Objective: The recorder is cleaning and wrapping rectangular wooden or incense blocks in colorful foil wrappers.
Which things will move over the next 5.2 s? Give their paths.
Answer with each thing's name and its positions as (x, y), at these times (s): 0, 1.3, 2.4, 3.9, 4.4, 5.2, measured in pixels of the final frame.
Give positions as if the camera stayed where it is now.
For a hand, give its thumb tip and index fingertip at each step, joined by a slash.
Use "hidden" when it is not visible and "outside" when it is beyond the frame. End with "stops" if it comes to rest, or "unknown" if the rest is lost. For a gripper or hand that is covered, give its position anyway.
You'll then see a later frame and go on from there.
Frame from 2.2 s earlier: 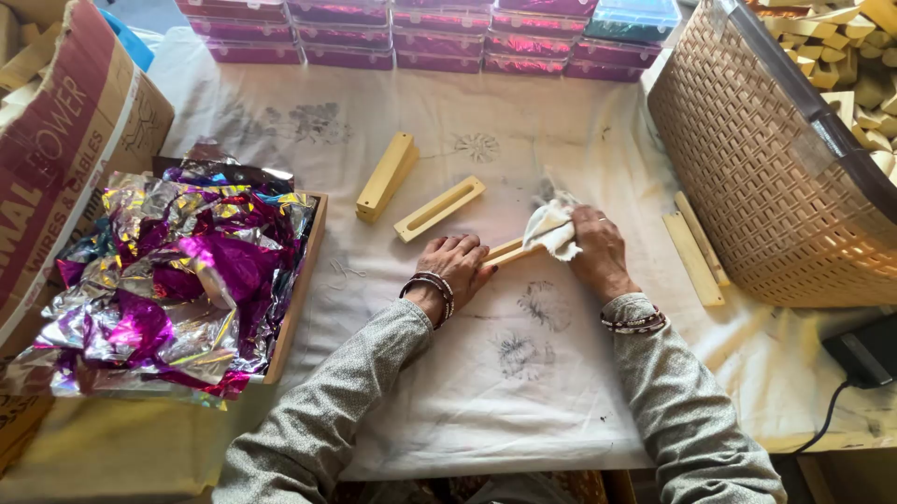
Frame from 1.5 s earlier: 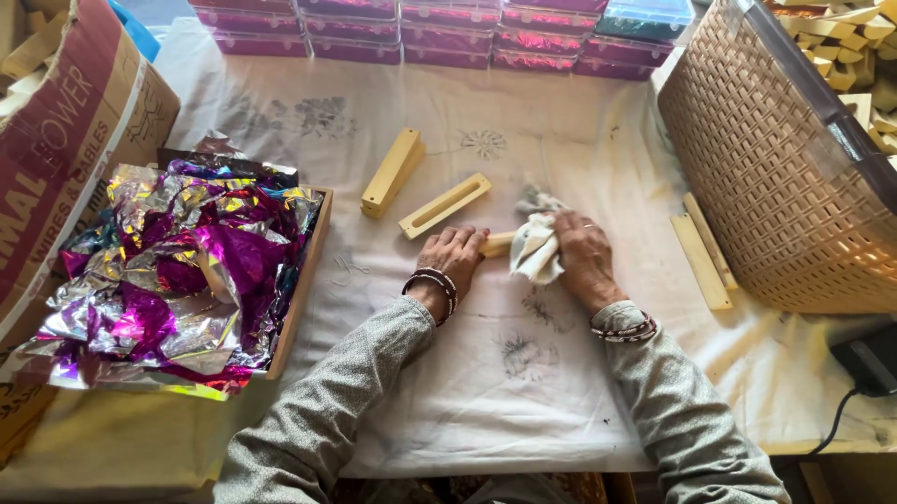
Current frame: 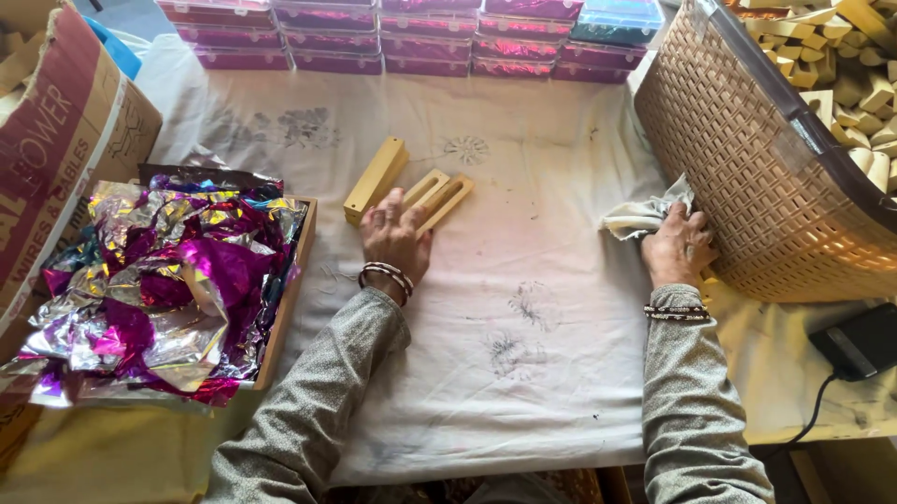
white wiping cloth: (645, 211) (534, 224) (516, 240) (529, 264) (501, 260) (612, 214)
wooden block with end holes: hidden (480, 253) (483, 252) (479, 224) (471, 224) (471, 224)
pale wooden block with end holes: (677, 254) (677, 254) (677, 254) hidden hidden (535, 277)
left hand: (429, 232)/(421, 207) (466, 259)/(466, 247) (474, 270)/(463, 247) (468, 265)/(464, 243) (477, 277)/(473, 251) (495, 285)/(489, 274)
right hand: (660, 235)/(679, 209) (561, 231)/(554, 200) (544, 239)/(540, 215) (563, 279)/(558, 236) (516, 274)/(514, 239) (629, 207)/(632, 186)

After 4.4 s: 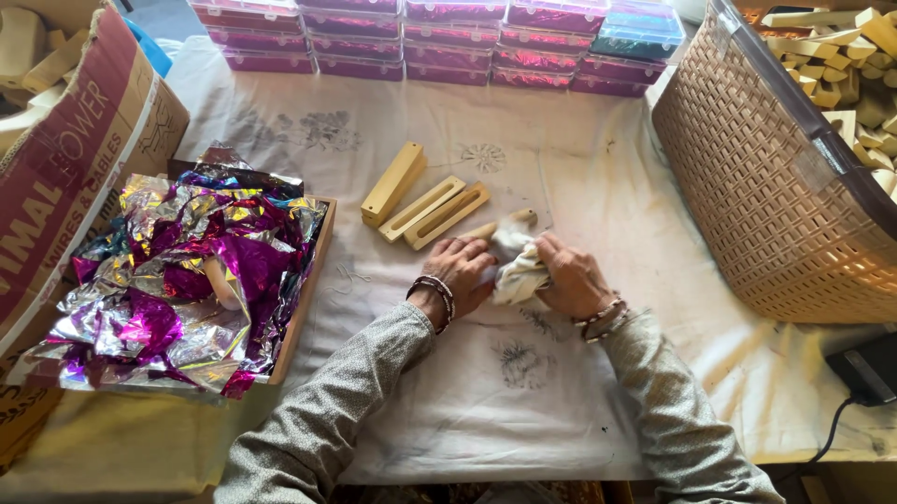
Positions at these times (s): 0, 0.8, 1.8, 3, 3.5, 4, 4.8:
white wiping cloth: (517, 267) (630, 226) (605, 223) (577, 223) (575, 240) (533, 248) (566, 247)
pale wooden block with end holes: hidden (550, 286) (528, 268) (522, 252) (525, 257) (514, 262) (522, 262)
left hand: (492, 283)/(490, 258) (510, 292)/(504, 281) (492, 255)/(493, 247) (503, 274)/(491, 254) (503, 279)/(491, 264) (503, 277)/(500, 250) (497, 283)/(489, 263)
right hand: (531, 282)/(531, 247) (647, 220)/(651, 199) (591, 220)/(603, 215) (569, 233)/(573, 209) (566, 238)/(570, 218) (525, 255)/(523, 234) (556, 250)/(556, 229)

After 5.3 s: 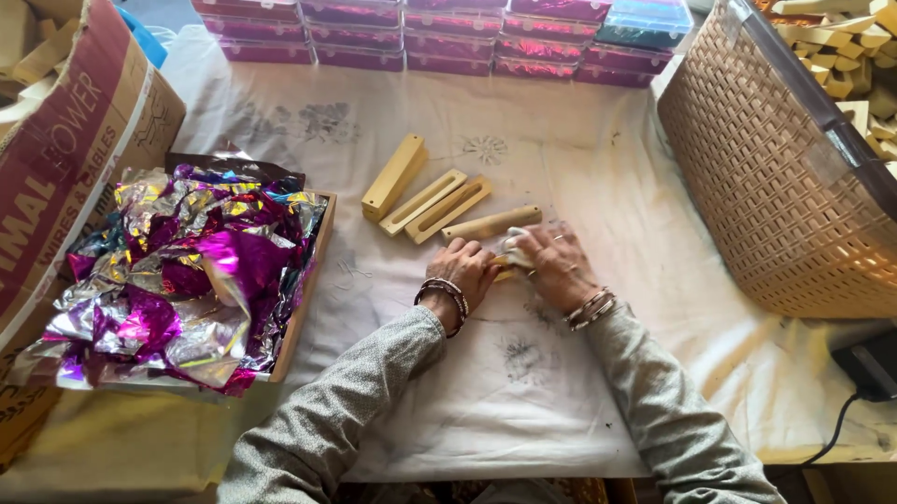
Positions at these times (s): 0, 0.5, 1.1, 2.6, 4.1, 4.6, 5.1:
white wiping cloth: (517, 251) (510, 253) (548, 231) (511, 256) (678, 228) stops
wooden block with end holes: (492, 224) (492, 224) (492, 224) (492, 224) hidden (511, 257) (503, 256)
pale wooden block with end holes: (513, 265) (532, 258) (522, 254) (528, 259) (521, 243) (516, 247) (522, 235)
left hand: (497, 267)/(489, 259) (505, 282)/(491, 266) (498, 262)/(496, 243) (499, 274)/(491, 247) (494, 268)/(480, 241) (487, 264)/(468, 222) (488, 270)/(478, 242)
right hand: (512, 268)/(510, 241) (519, 259)/(516, 235) (546, 245)/(556, 227) (512, 275)/(507, 241) (605, 214)/(633, 182) (534, 260)/(537, 235) (537, 252)/(539, 228)

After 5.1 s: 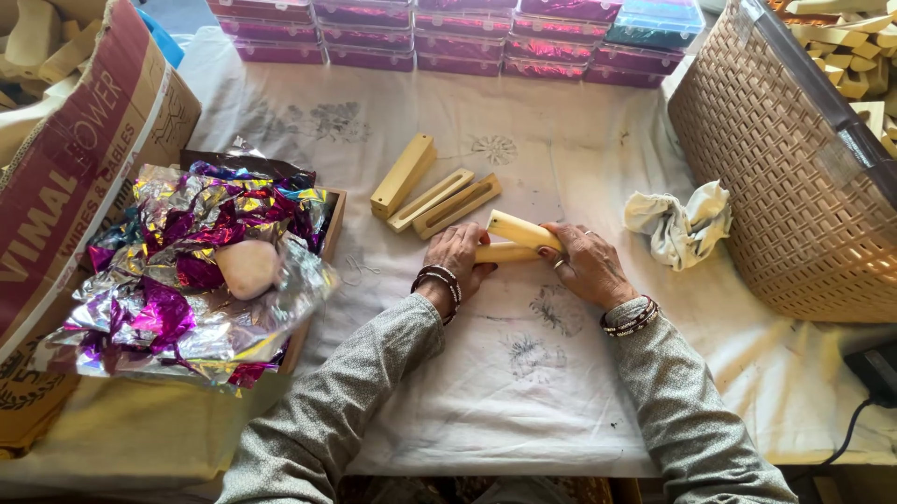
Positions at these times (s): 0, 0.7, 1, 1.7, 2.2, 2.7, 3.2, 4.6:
wooden block with end holes: (507, 253) (513, 264) (516, 273) (515, 266) (513, 273) (514, 272) (516, 256) (503, 268)
pale wooden block with end holes: (527, 232) (516, 254) (516, 265) (518, 256) (513, 262) (514, 262) (516, 248) (502, 253)
left hand: (493, 268)/(483, 240) (508, 267)/(490, 243) (510, 284)/(501, 255) (500, 254)/(497, 244) (503, 254)/(499, 227) (508, 276)/(501, 253) (497, 260)/(503, 234) (351, 195)/(342, 189)
right hand: (542, 249)/(545, 225) (539, 264)/(535, 244) (538, 268)/(530, 256) (535, 271)/(534, 245) (529, 267)/(524, 248) (524, 281)/(514, 252) (524, 266)/(517, 235) (519, 271)/(526, 237)

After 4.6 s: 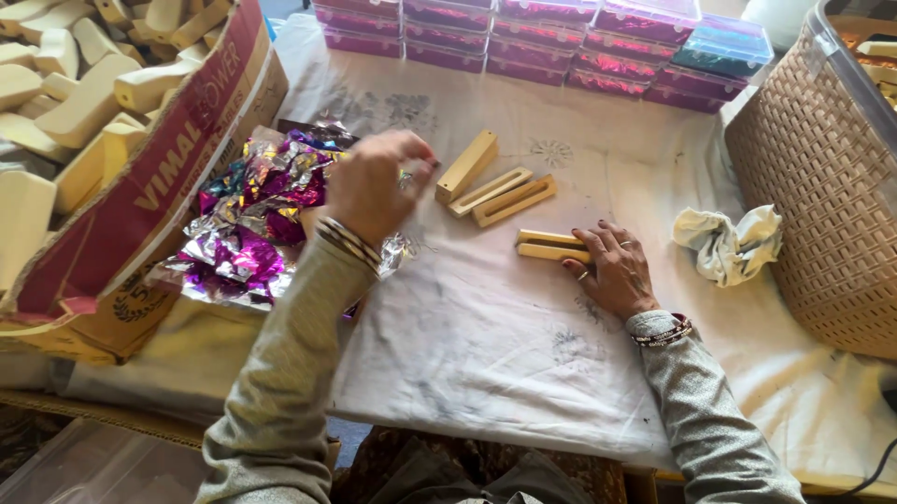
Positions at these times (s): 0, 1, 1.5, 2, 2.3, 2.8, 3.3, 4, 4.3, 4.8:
pale wooden block with end holes: (556, 239) (547, 255) (557, 252) (545, 256) (539, 241) (559, 250) (559, 250) (559, 250) (559, 250) (570, 247)
magenta and silver foil sheet: (383, 237) (383, 237) (383, 237) (383, 237) (383, 237) (383, 237) (335, 251) (391, 248) (511, 249) (549, 249)
smooth pinkish stone: hidden (294, 186) (330, 243) (336, 270) (324, 218) (327, 209) (315, 198) (315, 209) (320, 219) (331, 220)
left hand: (433, 163)/(425, 157) (318, 171)/(309, 161) (359, 241)/(342, 215) (355, 280)/(352, 244) (340, 226)/(336, 191) (350, 217)/(323, 185) (343, 200)/(309, 175) (339, 205)/(310, 180) (354, 226)/(329, 194) (546, 235)/(524, 199)
right hand: (567, 261)/(579, 230) (539, 276)/(553, 250) (570, 274)/(573, 245) (565, 278)/(567, 250) (554, 265)/(561, 237) (439, 280)/(439, 229) (396, 275)/(386, 268) (492, 261)/(484, 258) (582, 235)/(577, 225) (589, 249)/(586, 233)

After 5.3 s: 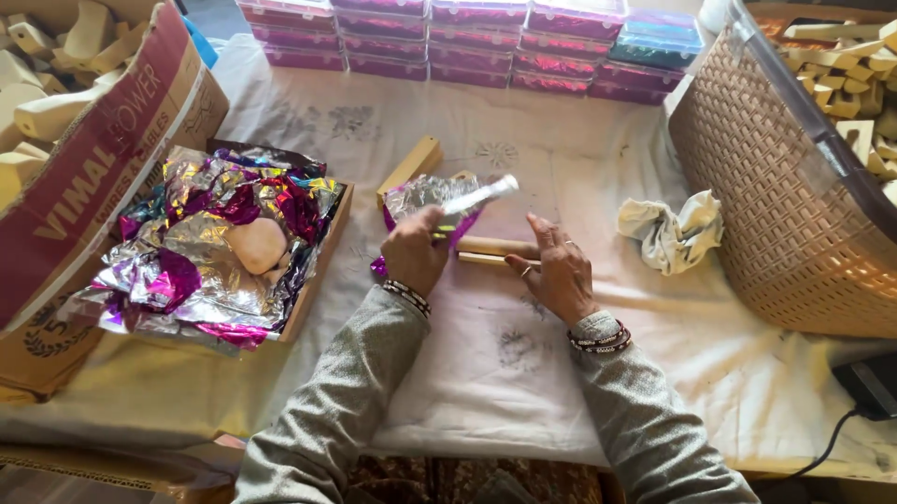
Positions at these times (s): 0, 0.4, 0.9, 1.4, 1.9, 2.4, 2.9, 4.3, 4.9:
wooden block with end holes: (498, 258) (512, 238) (569, 191) (540, 222) (507, 223) (537, 222) (538, 228) (560, 224) (568, 207)
pale wooden block with end holes: (499, 246) (514, 230) (576, 185) (543, 215) (510, 217) (540, 215) (541, 219) (563, 218) (572, 201)
magenta and silver foil sheet: (437, 213) (431, 201) (494, 236) (503, 254) (503, 248) (508, 251) (519, 258) (516, 236) (499, 242)
left hand: (451, 227)/(443, 212) (446, 220)/(436, 205) (488, 284)/(505, 279) (505, 313)/(509, 303) (510, 301)/(515, 291) (497, 308)/(490, 245) (505, 290)/(504, 278) (524, 241)/(503, 194) (523, 293)/(521, 255)
right hand: (511, 255)/(530, 216) (526, 248)/(534, 229) (580, 217)/(598, 197) (562, 234)/(569, 223) (525, 241)/(531, 217) (557, 239)/(562, 215) (560, 242)/(552, 216) (573, 238)/(575, 218) (572, 229)/(589, 205)

